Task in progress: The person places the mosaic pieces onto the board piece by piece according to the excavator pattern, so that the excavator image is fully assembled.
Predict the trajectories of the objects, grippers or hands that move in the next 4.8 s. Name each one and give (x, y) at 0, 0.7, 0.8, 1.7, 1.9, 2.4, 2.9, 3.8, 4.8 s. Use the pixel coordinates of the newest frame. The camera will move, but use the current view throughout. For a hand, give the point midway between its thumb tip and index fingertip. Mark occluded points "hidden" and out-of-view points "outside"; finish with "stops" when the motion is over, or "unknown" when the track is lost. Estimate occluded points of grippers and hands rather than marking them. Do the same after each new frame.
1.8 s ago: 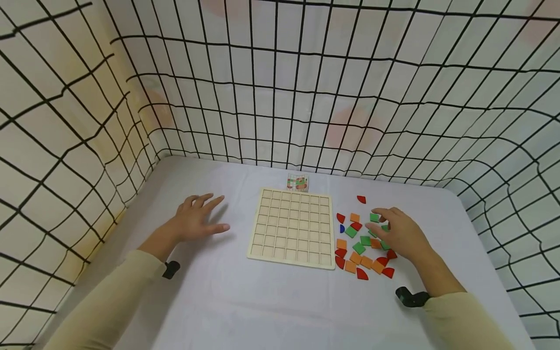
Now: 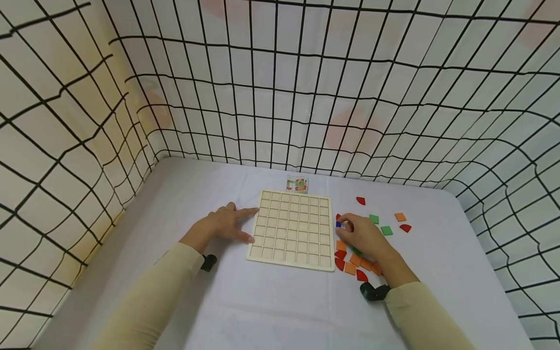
blue semicircle tile: (339, 225) (329, 219) stops
right hand: (340, 228) (330, 221) (329, 220) (327, 220) (328, 220) (330, 219) (344, 235) (347, 247) (346, 248)

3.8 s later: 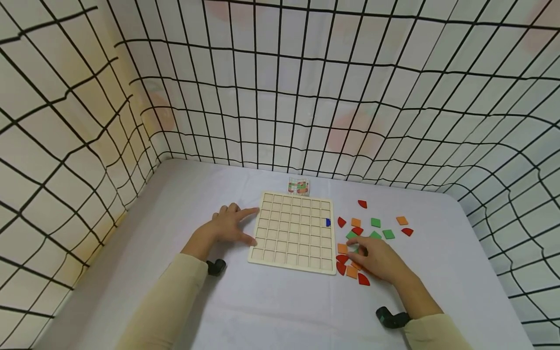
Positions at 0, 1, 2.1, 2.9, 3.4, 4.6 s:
orange square tile: (342, 249) (341, 248) (327, 232) stops
right hand: (349, 250) (348, 251) (333, 235) (330, 232) (335, 229) (343, 225)

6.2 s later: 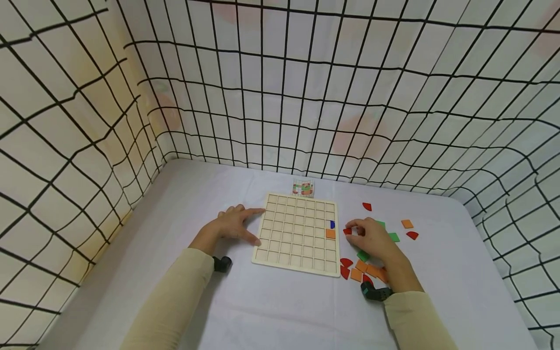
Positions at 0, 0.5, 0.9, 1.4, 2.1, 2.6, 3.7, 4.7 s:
red quarter-circle tile: (347, 230) (350, 231) (350, 231) (343, 233) (342, 234) (333, 243) stops
right hand: (349, 231) (353, 233) (354, 233) (347, 236) (344, 236) (335, 246) (334, 245) (349, 256)

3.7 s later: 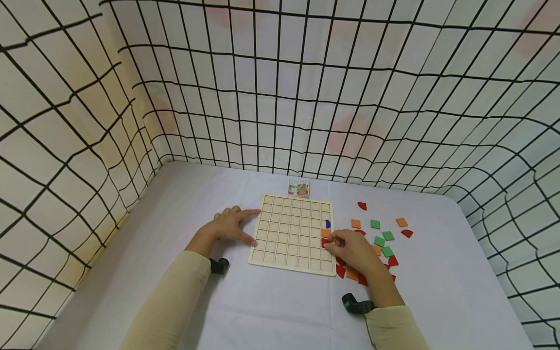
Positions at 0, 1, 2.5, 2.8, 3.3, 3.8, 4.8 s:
red quarter-circle tile: (340, 262) (340, 262) (340, 244) (343, 247) (348, 248) (345, 247) (327, 254)
right hand: (329, 244) (344, 255) (344, 245) (344, 249) (348, 250) (345, 251) (332, 253)

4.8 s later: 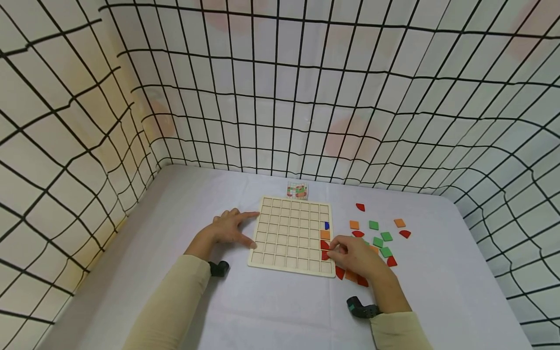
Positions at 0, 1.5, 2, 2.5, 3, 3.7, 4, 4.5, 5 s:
green square tile: hidden hidden hidden (364, 245) (363, 245) (362, 244) (362, 243) (340, 238) (320, 236)
right hand: (331, 254) (334, 252) (348, 244) (366, 237) (368, 242) (366, 246) (365, 245) (344, 241) (324, 238)

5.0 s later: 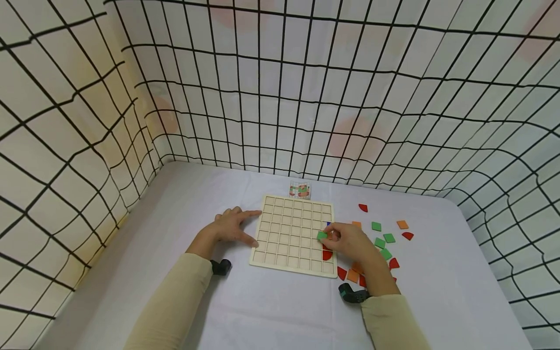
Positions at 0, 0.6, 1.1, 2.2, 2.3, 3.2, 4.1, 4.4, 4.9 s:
green square tile: (360, 254) (360, 254) (360, 254) (360, 254) (360, 254) (359, 251) (357, 251) (354, 247) (335, 238)
right hand: (326, 239) (321, 233) (325, 232) (366, 251) (366, 254) (366, 255) (363, 255) (359, 252) (343, 241)

